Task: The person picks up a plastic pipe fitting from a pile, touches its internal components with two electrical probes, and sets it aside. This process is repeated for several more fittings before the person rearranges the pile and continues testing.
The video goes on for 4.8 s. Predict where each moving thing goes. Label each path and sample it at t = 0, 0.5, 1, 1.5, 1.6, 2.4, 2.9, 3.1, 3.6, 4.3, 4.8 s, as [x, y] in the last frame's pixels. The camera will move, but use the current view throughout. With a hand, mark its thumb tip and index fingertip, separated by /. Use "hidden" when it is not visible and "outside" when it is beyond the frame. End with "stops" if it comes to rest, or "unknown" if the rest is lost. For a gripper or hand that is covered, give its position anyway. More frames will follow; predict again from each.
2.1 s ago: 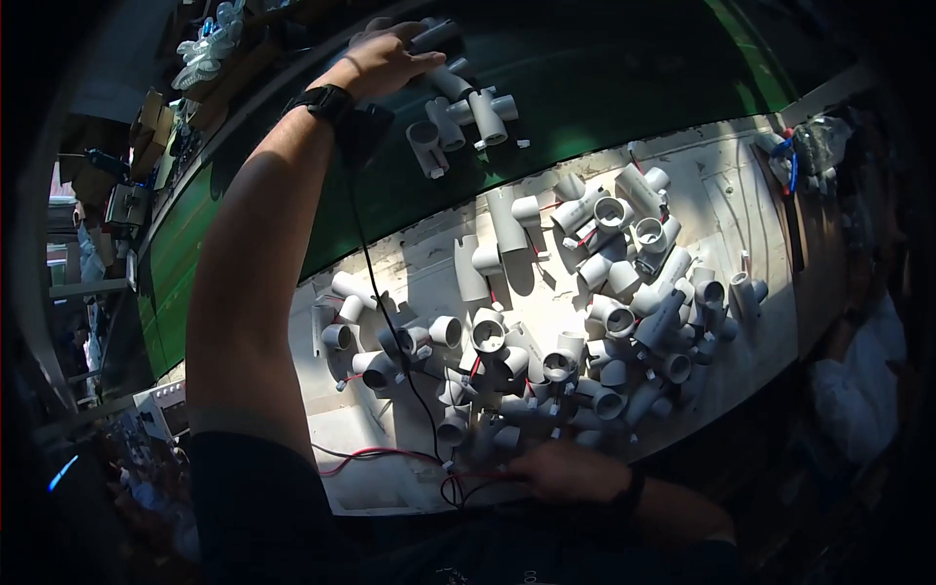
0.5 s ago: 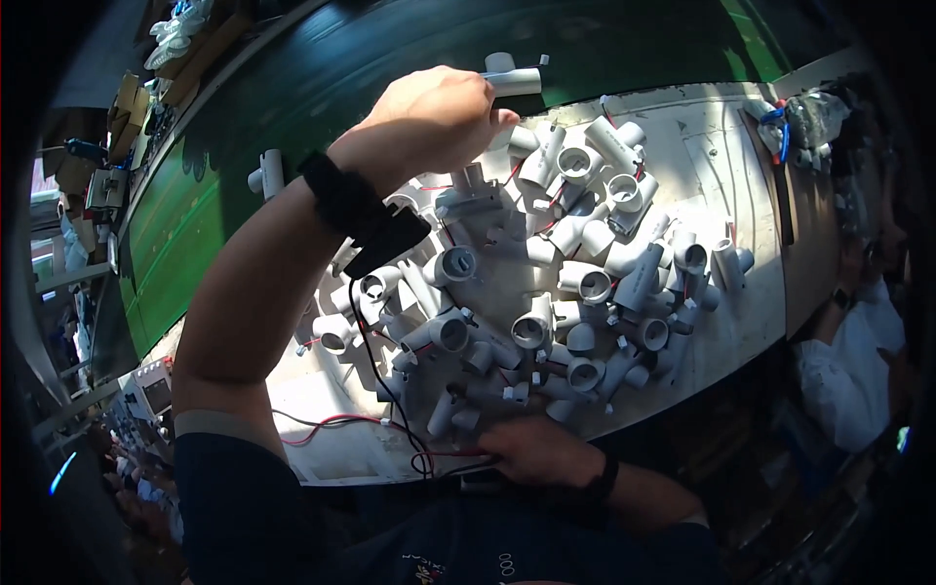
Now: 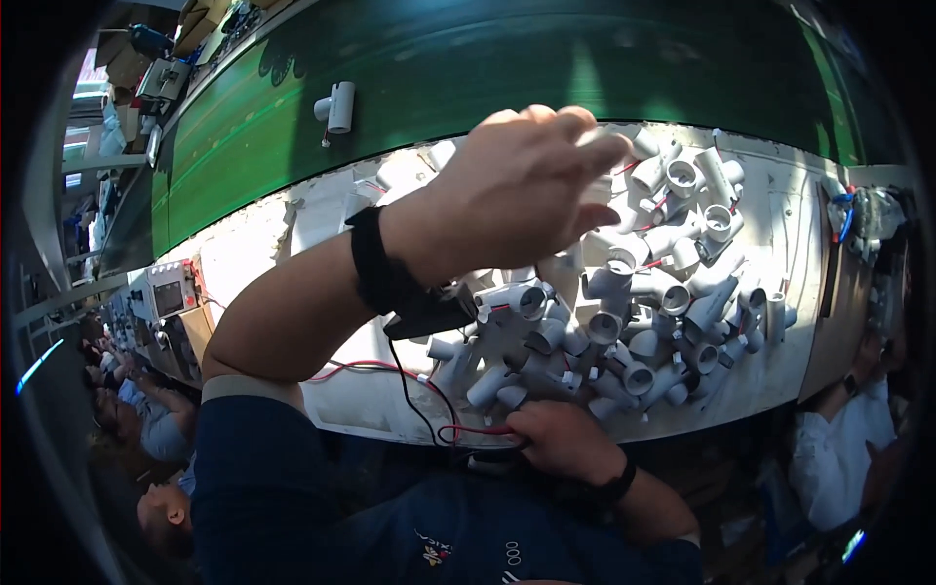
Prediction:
red and black test probes: [506, 436] [517, 423] [534, 403] [464, 438] [441, 435] [404, 406] [401, 409] [398, 405] [397, 410] [395, 413] [433, 423]
gray plastic pipe fitting: [338, 108] [355, 126] [388, 163] [351, 417] [357, 425] [357, 448] [356, 454] [354, 456] [357, 457] [355, 463] [266, 398]
gray plastic pipe fitting: [600, 146] [583, 155] hidden hidden hidden hidden hidden hidden hidden hidden hidden
left hand: [559, 163]/[580, 119] [371, 114]/[400, 69] [390, 184]/[403, 133] [340, 413]/[347, 382] [353, 418]/[345, 392] [379, 435]/[357, 411] [378, 433]/[357, 409] [377, 432]/[355, 408] [380, 432]/[357, 413] [378, 429]/[355, 409] [264, 366]/[257, 355]
right hand: [517, 440]/[517, 434] [513, 430]/[511, 423] [512, 420]/[517, 411] [449, 437]/[441, 428] [423, 435]/[419, 425] [384, 411]/[391, 402] [382, 417]/[390, 405] [380, 414]/[390, 402] [382, 421]/[392, 412] [381, 422]/[391, 414] [412, 430]/[419, 423]

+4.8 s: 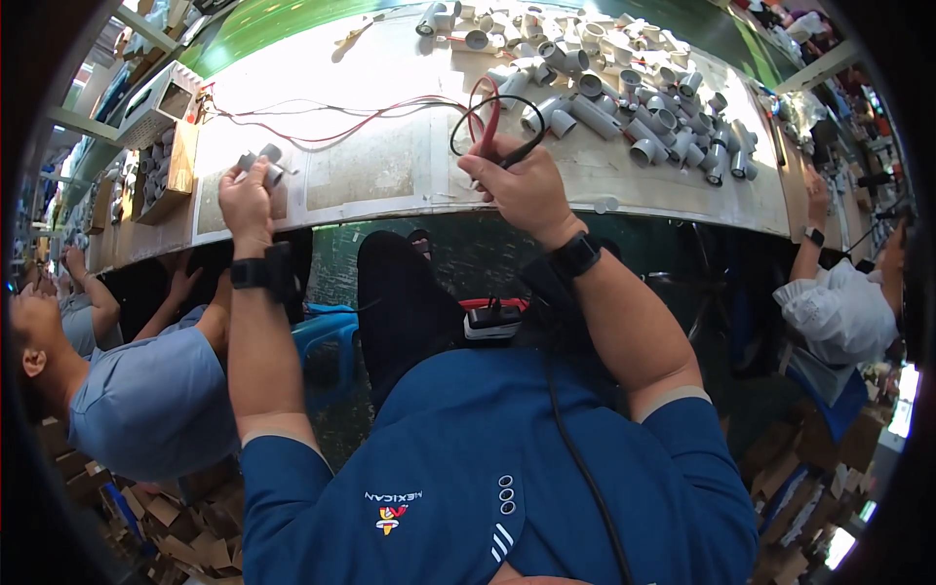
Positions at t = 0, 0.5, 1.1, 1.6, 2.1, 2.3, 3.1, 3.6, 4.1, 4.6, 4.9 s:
red and black test probes: [491, 152] [521, 164] [479, 142] [424, 147] [417, 144] [418, 147] [426, 148] [415, 152] [485, 136] [476, 157] [485, 150]
gray plastic pipe fitting: [509, 83] [518, 77] [373, 173] [366, 196] [364, 191] [363, 188] [362, 187] [359, 186] [248, 163] stops
gray plastic pipe fitting: [471, 41] [471, 41] [471, 41] [471, 41] [471, 41] [471, 41] [471, 41] [471, 41] [471, 41] [442, 34] [421, 30]
left hand: [266, 156]/[257, 156] [517, 88]/[492, 64] [392, 185]/[382, 143] [389, 210]/[379, 165] [390, 208]/[378, 161] [389, 207]/[373, 160] [388, 204]/[372, 157] [379, 206]/[365, 161] [248, 149]/[239, 146] [484, 52]/[487, 38] [428, 46]/[411, 32]
right hand: [465, 160]/[469, 166] [495, 175]/[500, 178] [454, 143]/[451, 146] [395, 156]/[401, 157] [392, 156]/[404, 157] [393, 159]/[403, 162] [399, 160]/[407, 162] [389, 163]/[401, 164] [455, 143]/[457, 151] [451, 167]/[455, 169] [455, 158]/[458, 164]

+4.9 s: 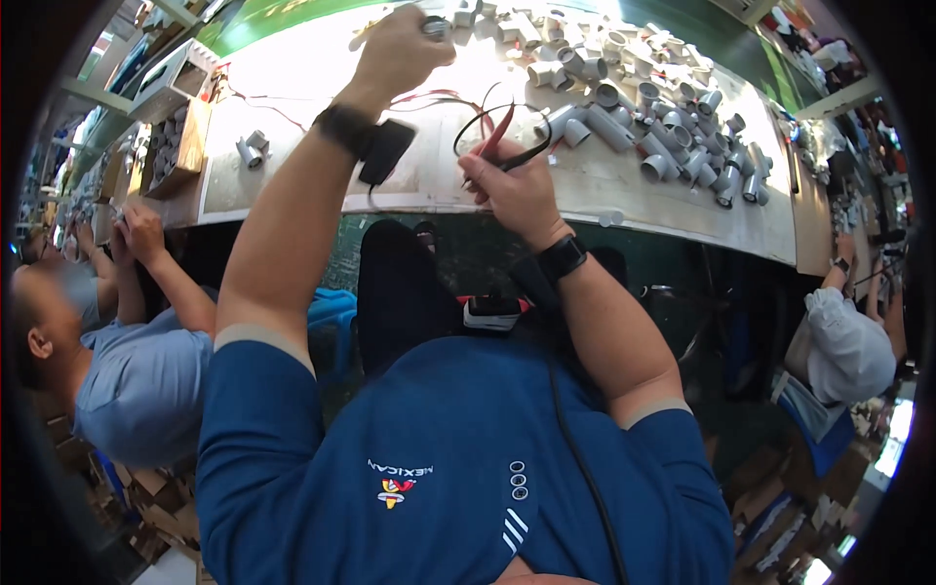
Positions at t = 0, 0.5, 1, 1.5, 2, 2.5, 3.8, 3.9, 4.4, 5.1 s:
red and black test probes: [491, 155] [442, 151] [411, 159] [407, 160] [408, 160] hidden [486, 152] [476, 159] [477, 165] [464, 143]
gray plastic pipe fitting: [434, 28] [362, 231] [381, 241] [383, 240] [379, 240] [370, 239] [241, 175] [234, 172] stops
gray plastic pipe fitting: [450, 14] [450, 14] [450, 14] [450, 14] [450, 14] [450, 14] [450, 14] [450, 14] [418, 18] [378, 234]
left hand: [441, 44]/[424, 29] [383, 229]/[356, 207] [398, 242]/[389, 211] [399, 240]/[393, 209] [397, 240]/[390, 208] [393, 240]/[375, 208] [317, 89]/[292, 61] [391, 47]/[377, 11] [422, 39]/[419, 9] [393, 214]/[382, 195]
right hand: [461, 162]/[463, 167] [415, 153]/[418, 157] [385, 173]/[392, 172] stops

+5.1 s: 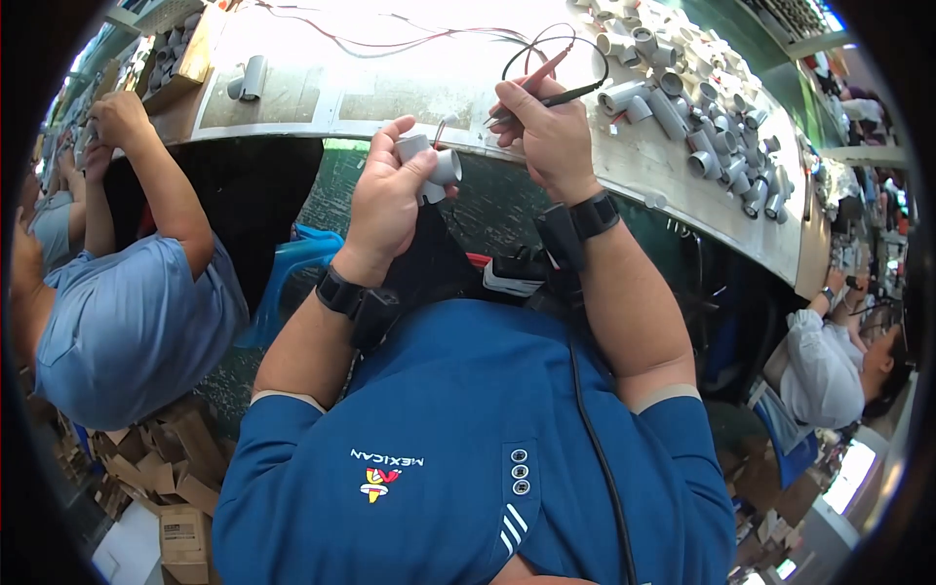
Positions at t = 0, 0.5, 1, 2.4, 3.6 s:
red and black test probes: [532, 91] [501, 101] [504, 112] [492, 129] [536, 100]
gray plastic pipe fitting: [429, 165] [442, 172] [450, 178] [453, 177] [323, 57]
left hand: [442, 148]/[426, 126] [457, 179]/[448, 154] [462, 184]/[463, 149] [458, 188]/[465, 155] [338, 61]/[315, 36]
right hand: [505, 86]/[498, 94] [471, 102]/[474, 105] [471, 113]/[476, 113] [463, 133]/[472, 132] [508, 106]/[513, 109]

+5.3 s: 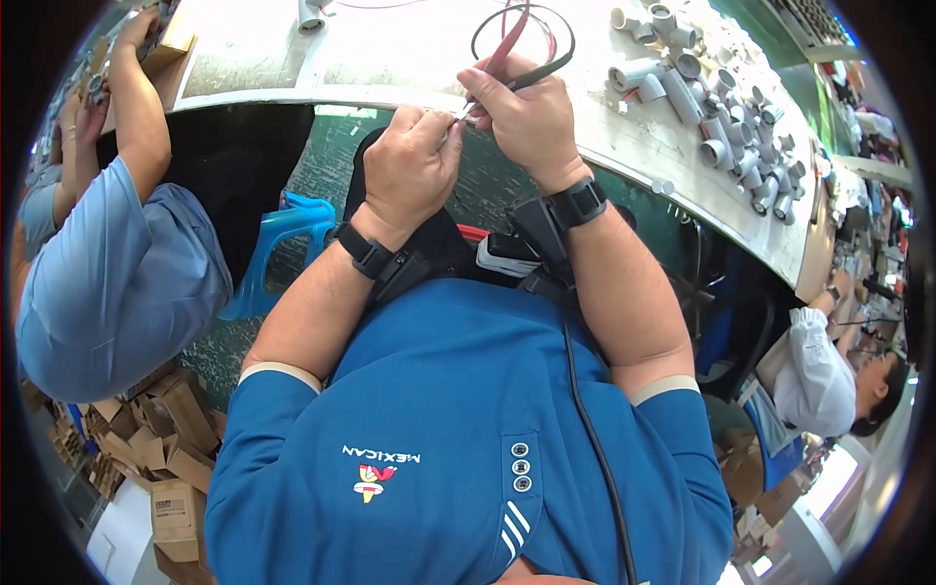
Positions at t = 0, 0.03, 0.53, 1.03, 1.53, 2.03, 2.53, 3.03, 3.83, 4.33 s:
red and black test probes: [499, 75] [498, 75] [491, 79] [489, 87] [468, 79] [470, 83] [536, 74] [549, 86] [541, 77] [584, 65]
gray plastic pipe fitting: [442, 137] [442, 138] [444, 140] hidden hidden hidden [356, 24] hidden hidden [349, 28]
gray plastic pipe fitting: hidden hidden hidden outside outside outside outside outside outside [460, 26]
left hand: [460, 129]/[451, 124] [460, 130]/[452, 124] [462, 130]/[457, 127] [462, 134]/[459, 131] [450, 128]/[448, 125] [452, 128]/[447, 126] [379, 33]/[353, 16] outside outside [466, 36]/[455, 16]
right hand: [463, 74]/[467, 77] [463, 75]/[467, 77] [457, 82]/[464, 82] [459, 87]/[466, 89] [444, 85]/[454, 84] [445, 87]/[455, 87] [510, 75]/[516, 82] [520, 81]/[523, 85] [518, 76]/[522, 82] [555, 52]/[545, 59]

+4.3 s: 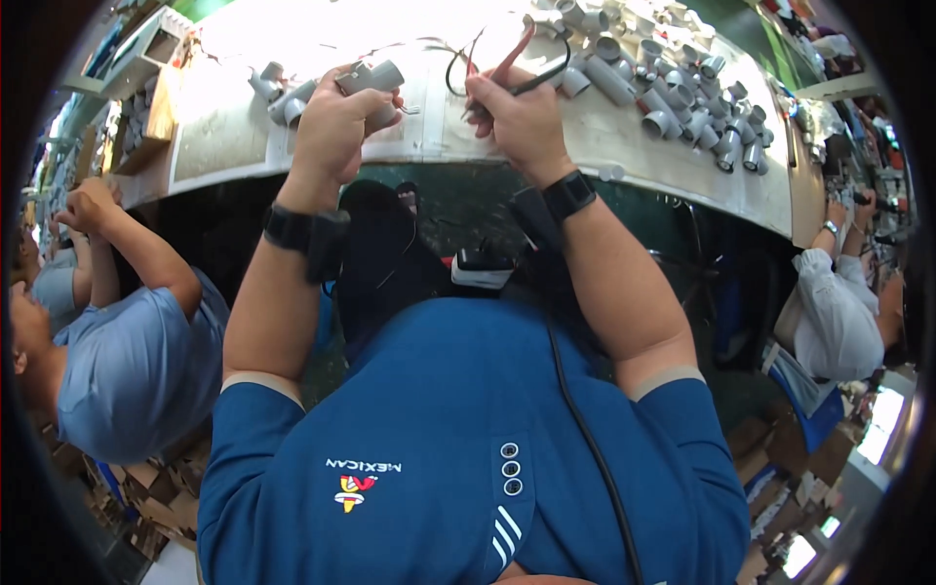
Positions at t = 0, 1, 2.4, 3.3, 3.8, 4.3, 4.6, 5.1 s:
red and black test probes: [502, 83] [462, 107] [447, 109] [519, 106] [508, 114] [531, 96] [498, 105] [462, 96]
gray plastic pipe fitting: [373, 86] [387, 131] [383, 134] [219, 118] stops
gray plastic pipe fitting: outside outside outside outside outside [371, 61] [367, 98] [388, 123]
left hand: [390, 90]/[380, 72] [416, 142]/[392, 115] [409, 149]/[382, 117] outside outside [363, 27]/[369, 36] [382, 106]/[367, 77] [407, 138]/[384, 99]
right hand: [470, 80]/[466, 88] [428, 110]/[438, 111] [421, 112]/[432, 113] [490, 107]/[493, 110] [480, 113]/[485, 114] [497, 95]/[497, 101] [470, 98]/[466, 106] [430, 96]/[434, 101]

